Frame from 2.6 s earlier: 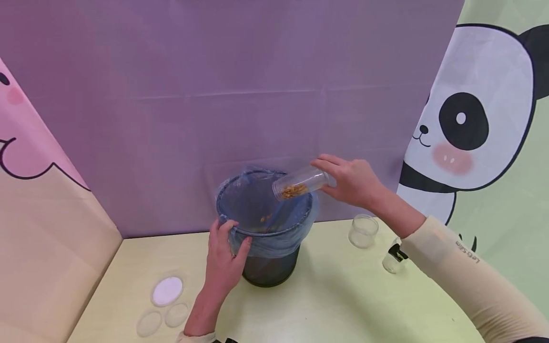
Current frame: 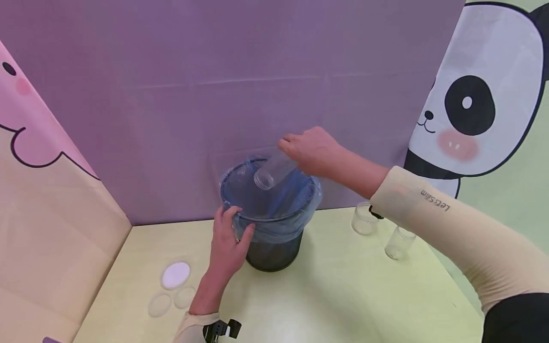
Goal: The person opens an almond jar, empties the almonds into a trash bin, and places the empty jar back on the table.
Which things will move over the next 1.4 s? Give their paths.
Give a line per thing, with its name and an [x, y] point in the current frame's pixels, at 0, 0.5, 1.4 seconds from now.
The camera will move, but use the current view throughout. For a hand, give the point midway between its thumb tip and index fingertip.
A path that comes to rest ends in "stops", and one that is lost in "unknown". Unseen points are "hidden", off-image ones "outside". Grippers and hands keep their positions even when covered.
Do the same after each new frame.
tall clear plastic jar: [276, 169] [300, 150] [340, 147]
right hand: [284, 156] [308, 156] [322, 159]

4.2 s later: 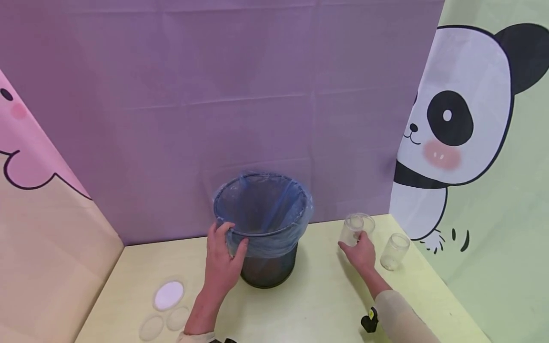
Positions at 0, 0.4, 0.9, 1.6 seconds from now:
right hand: [339, 236] [339, 241] [339, 243] [339, 247]

